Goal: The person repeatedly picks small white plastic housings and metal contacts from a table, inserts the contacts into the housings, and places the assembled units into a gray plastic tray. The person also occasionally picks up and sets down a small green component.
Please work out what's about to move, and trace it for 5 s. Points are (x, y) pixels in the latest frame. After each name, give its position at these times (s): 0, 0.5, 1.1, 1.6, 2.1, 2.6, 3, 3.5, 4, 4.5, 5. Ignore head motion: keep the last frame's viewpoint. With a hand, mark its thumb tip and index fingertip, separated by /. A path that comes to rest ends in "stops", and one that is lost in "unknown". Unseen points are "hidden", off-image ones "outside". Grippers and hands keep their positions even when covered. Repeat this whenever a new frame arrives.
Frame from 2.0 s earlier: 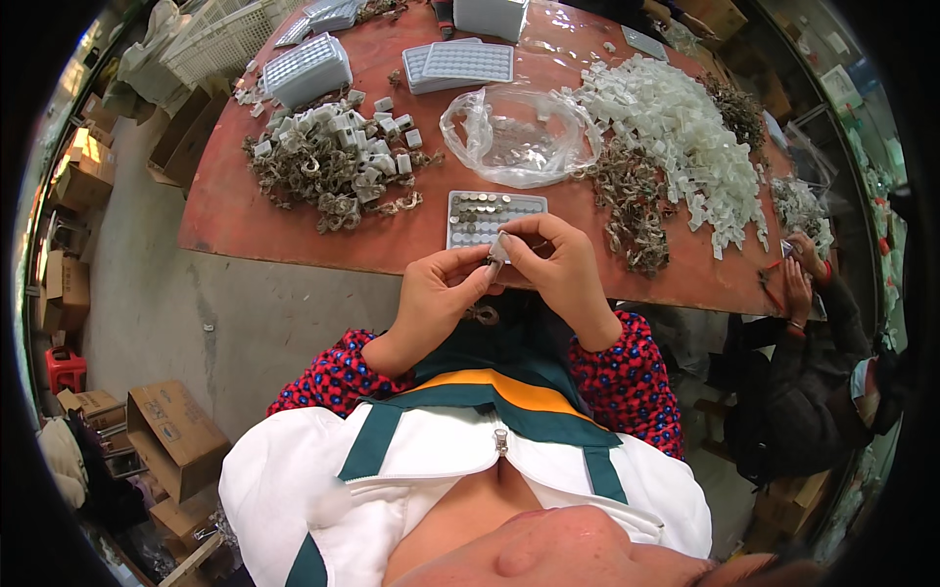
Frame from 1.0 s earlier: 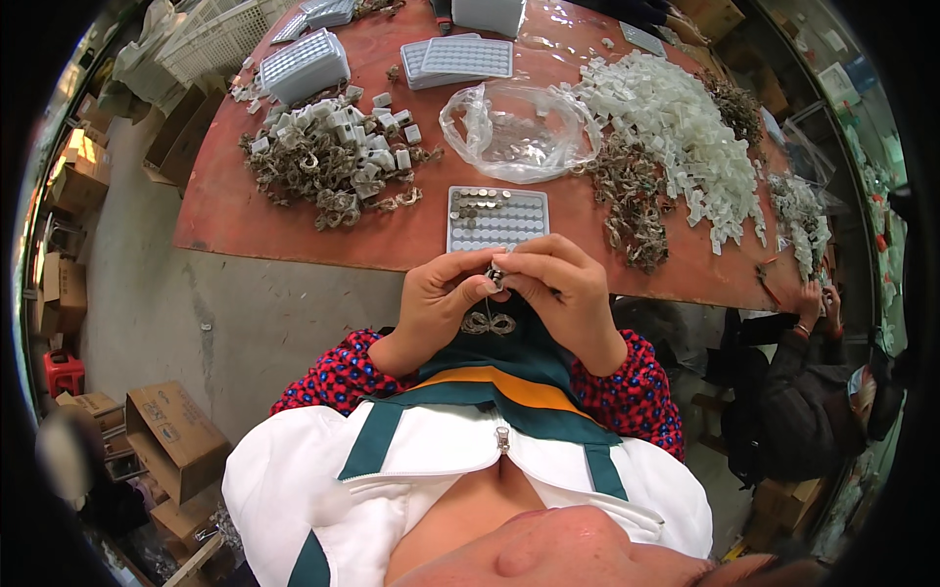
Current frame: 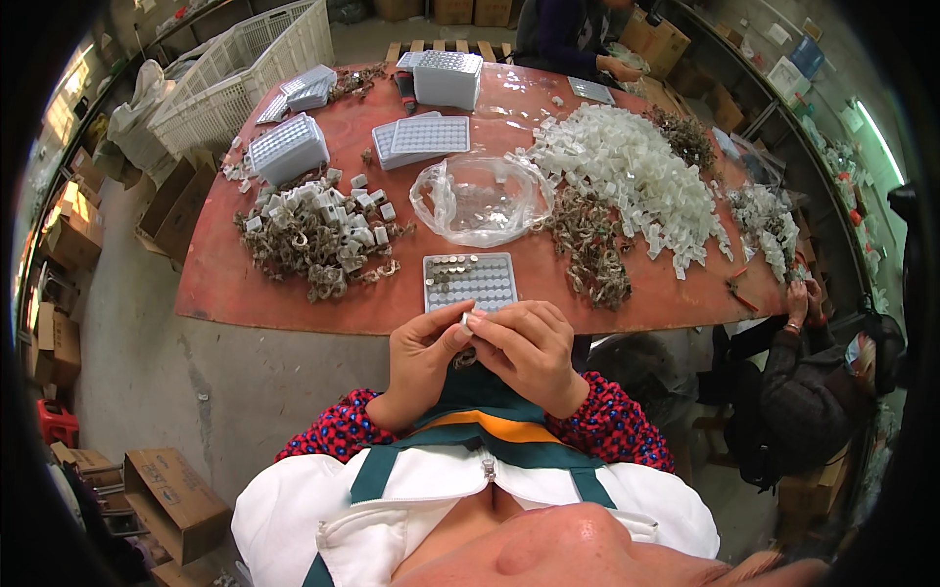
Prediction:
white plastic battery housing with attached light string: (467, 321) (446, 292) (441, 293) (440, 292) (440, 289) (446, 296) (463, 321) (472, 327) stops
small clear plastic pull tab: hidden hidden (479, 199) (486, 196) (494, 184) (471, 255) (497, 307) (485, 321) hidden hidden hidden
left hand: (463, 331)/(468, 302) (438, 299)/(449, 271) (417, 287)/(440, 272) (418, 287)/(440, 269) (420, 284)/(442, 270) (423, 288)/(451, 276) (444, 311)/(472, 301) (458, 322)/(479, 303) stops
right hand: (480, 337)/(474, 322) (479, 207)/(482, 198) (482, 199)/(487, 191) (494, 195)/(485, 192) (494, 175)/(497, 181) (492, 254)/(484, 256) (513, 304)/(511, 298) (494, 323)/(493, 313) (492, 333)/(493, 318) (498, 340)/(495, 319) (493, 346)/(492, 311)

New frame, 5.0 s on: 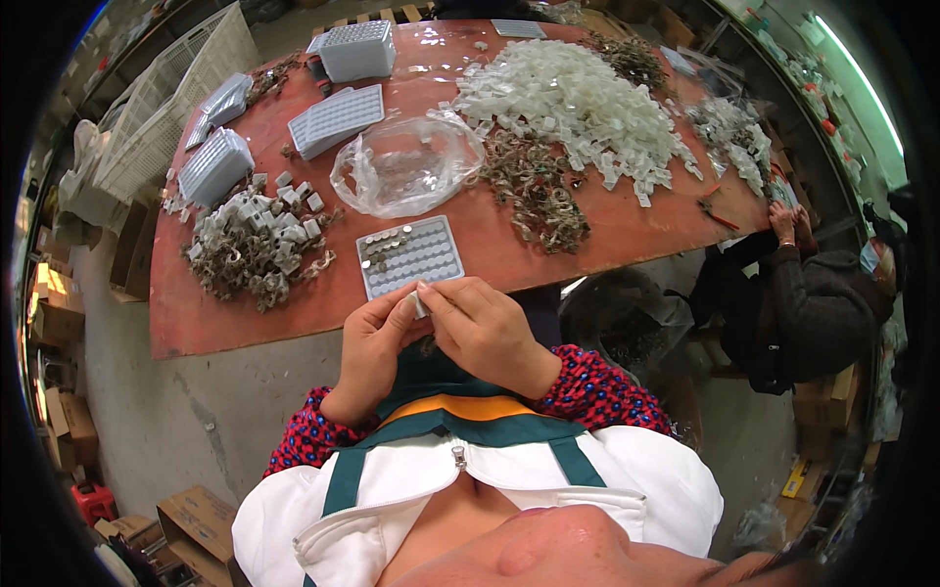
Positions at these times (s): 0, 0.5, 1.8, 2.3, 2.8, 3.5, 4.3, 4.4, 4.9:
white plastic battery housing with attached light string: (419, 304) (348, 280) hidden hidden hidden hidden hidden hidden hidden
white hinged plastic housing: hidden hidden (445, 297) (410, 283) (401, 291) (396, 297) (400, 311) (400, 310) (402, 300)
coiled wire light string with circuit board: hidden hidden hidden (490, 191) (433, 287) (427, 286) (426, 318) (456, 336) (444, 336)
left hand: (407, 301)/(424, 282) (322, 278)/(346, 261) (439, 295)/(460, 292) (406, 285)/(422, 270) (430, 299)/(431, 273) (427, 296)/(429, 285) (429, 329)/(425, 294) (427, 326)/(422, 293) (408, 310)/(414, 285)
right hand: (440, 320)/(428, 284) (579, 192)/(577, 183) (505, 209)/(511, 197) (503, 159)/(497, 175) (453, 294)/(447, 279) (451, 293)/(433, 278) (437, 317)/(426, 307) (438, 321)/(425, 309) (435, 315)/(428, 300)

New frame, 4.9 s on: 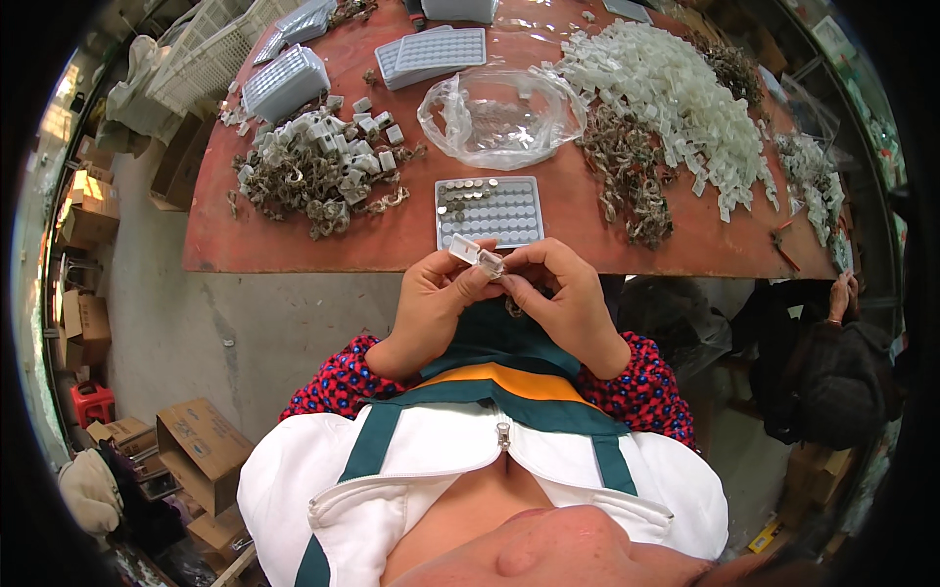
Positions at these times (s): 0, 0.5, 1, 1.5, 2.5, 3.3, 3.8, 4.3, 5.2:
white hinged plastic housing: (477, 257) (474, 257) (474, 258) (454, 235) (465, 227) (461, 227) (459, 226) (467, 233) (453, 224)
coiled wire light string with circuit board: (513, 304) (503, 276) (507, 293) (482, 285) (468, 277) (461, 280) (460, 280) (469, 272) (457, 276)
left hand: (481, 269)/(491, 243) (480, 274)/(484, 244) (479, 273)/(485, 248) (449, 243)/(469, 226) (462, 253)/(462, 219) (453, 249)/(457, 226) (452, 250)/(456, 228) (460, 258)/(461, 229) (446, 244)/(448, 222)
right hand: (509, 279)/(505, 262) (509, 281)/(513, 272) (508, 280)/(512, 274) (491, 270)/(488, 260) (485, 250)/(483, 238) (480, 236)/(476, 220) (483, 241)/(477, 227) (477, 257)/(477, 245) (491, 204)/(493, 199)

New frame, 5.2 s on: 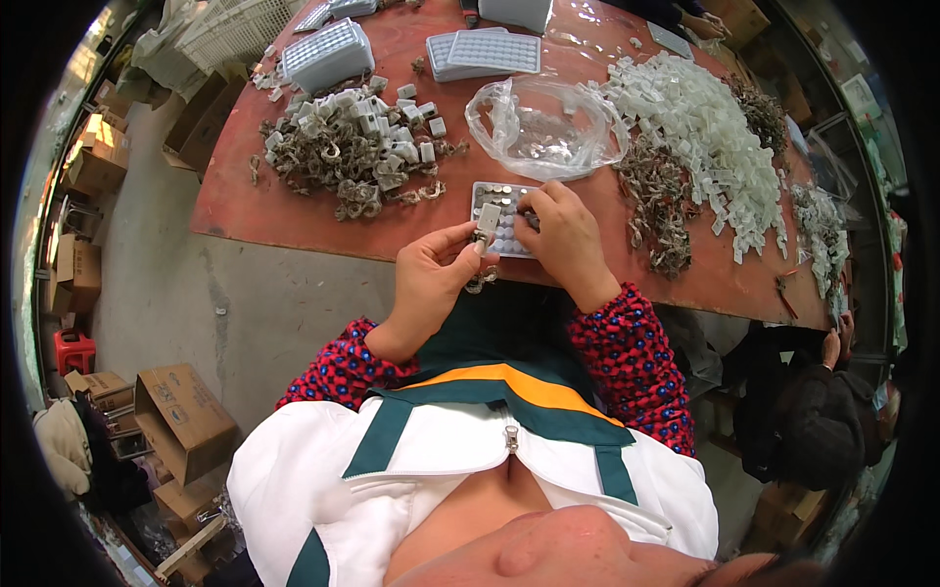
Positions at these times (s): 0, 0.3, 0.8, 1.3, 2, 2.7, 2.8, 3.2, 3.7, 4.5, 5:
white hinged plastic housing: (486, 226) (503, 235) (509, 239) (508, 239) (512, 269) (509, 277) (509, 275) (497, 243) (493, 245) (489, 236) (510, 250)
coiled wire light string with circuit board: (482, 279) (499, 280) (503, 289) (494, 298) (509, 308) (504, 319) (510, 323) (504, 288) (495, 290) (496, 282) (513, 296)
small clear plastic pull tab: hidden hidden hidden hidden hidden hidden hidden hidden (544, 130) (554, 116) (529, 239)
silver button cell battery: (526, 217) (504, 251) (503, 251) (500, 249) hidden hidden hidden hidden hidden hidden hidden
left hand: (477, 246)/(480, 223) (492, 256)/(495, 227) (496, 266)/(499, 232) (497, 260)/(507, 236) (505, 282)/(508, 241) (508, 291)/(509, 253) (508, 285)/(510, 252) (498, 257)/(503, 224) (470, 234)/(493, 222) (466, 222)/(493, 216) (485, 237)/(519, 231)
right hand: (524, 213)/(527, 208) (517, 257)/(520, 246) (518, 262)/(520, 251) (533, 241)/(534, 218) (522, 290)/(516, 261) (528, 295)/(517, 268) (523, 298)/(515, 270) (552, 148)/(554, 138) (548, 137)/(547, 130) (557, 114)/(556, 111) (535, 250)/(539, 240)

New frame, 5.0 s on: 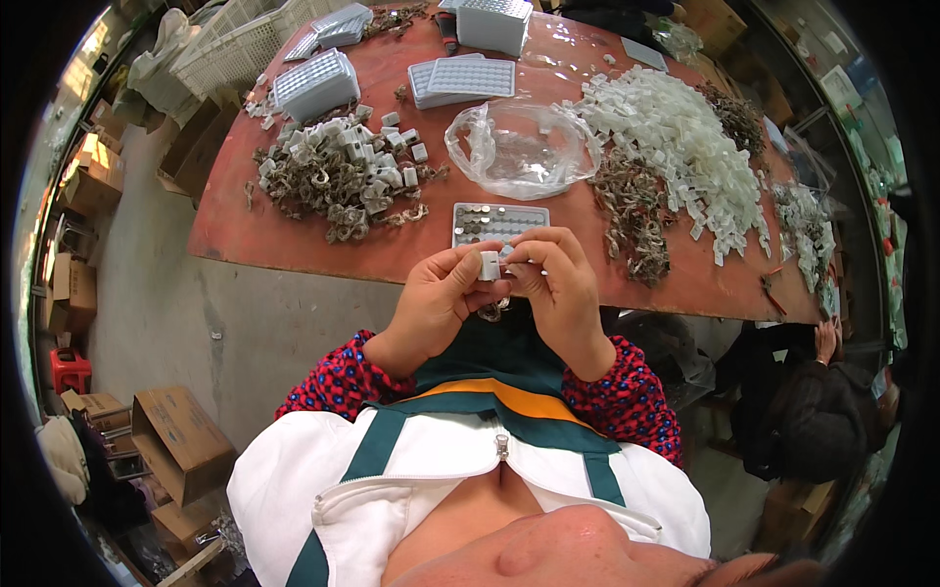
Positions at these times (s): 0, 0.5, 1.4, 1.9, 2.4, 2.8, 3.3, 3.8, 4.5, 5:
white hinged plastic housing: (489, 266) (505, 276) hidden hidden hidden hidden hidden hidden hidden hidden
white hinged plastic housing: hidden hidden (696, 224) (556, 306) (520, 292) (499, 285) (497, 282) (496, 284) (494, 277) (501, 249)
coiled wire light string with green circuit board: hidden hidden hidden hidden hidden hidden hidden (596, 198) (625, 199) (593, 243)
small clear plastic pull tab: (505, 254) (517, 270) hidden hidden hidden hidden hidden hidden hidden hidden
left hand: (465, 254)/(497, 247) (486, 265)/(511, 256) (311, 120)/(296, 107) (540, 292)/(564, 321) (515, 292)/(532, 293) (496, 285)/(516, 278) (495, 279)/(513, 276) (494, 282)/(512, 279) (493, 274)/(510, 271) (519, 250)/(529, 257)
right hand: (511, 263)/(515, 254) (522, 278)/(523, 262) (686, 223)/(702, 222) (575, 318)/(565, 304) (607, 196)/(615, 188) (702, 174)/(694, 167) (662, 198)/(667, 196) (605, 197)/(612, 190) (653, 171)/(653, 163) (612, 202)/(609, 194)

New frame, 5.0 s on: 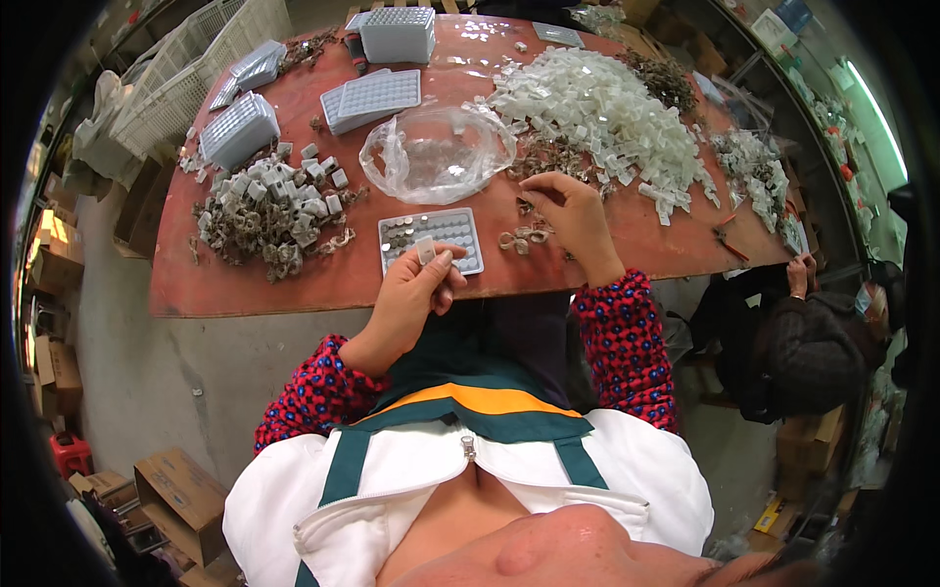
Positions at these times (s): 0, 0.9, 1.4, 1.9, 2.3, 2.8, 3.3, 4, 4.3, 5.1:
white hinged plastic housing: (429, 257) (504, 236) (503, 240) (488, 240) (487, 240) (470, 242) (468, 240) (472, 248) (497, 292) (470, 219)
coiled wire light string with green circuit board: (524, 232) (531, 216) (526, 222) (541, 258) (522, 268) (519, 245) (532, 260) (513, 275) (516, 245) (547, 239)
left hand: (446, 254)/(458, 259) (530, 239)/(525, 248) (515, 238)/(507, 246) (513, 247)/(507, 239) (513, 247)/(522, 251) (505, 251)/(514, 239) (499, 255)/(507, 241) (504, 272)/(509, 254) (506, 288)/(526, 264) (498, 222)/(508, 216)
right hand: (535, 187)/(531, 180) (554, 199)/(555, 178) (535, 233)/(540, 197) (546, 223)/(542, 195) (537, 221)/(539, 185) (523, 257)/(520, 233) (541, 250)/(521, 243) (529, 260)/(527, 249) (533, 240)/(534, 236) (557, 236)/(555, 229)

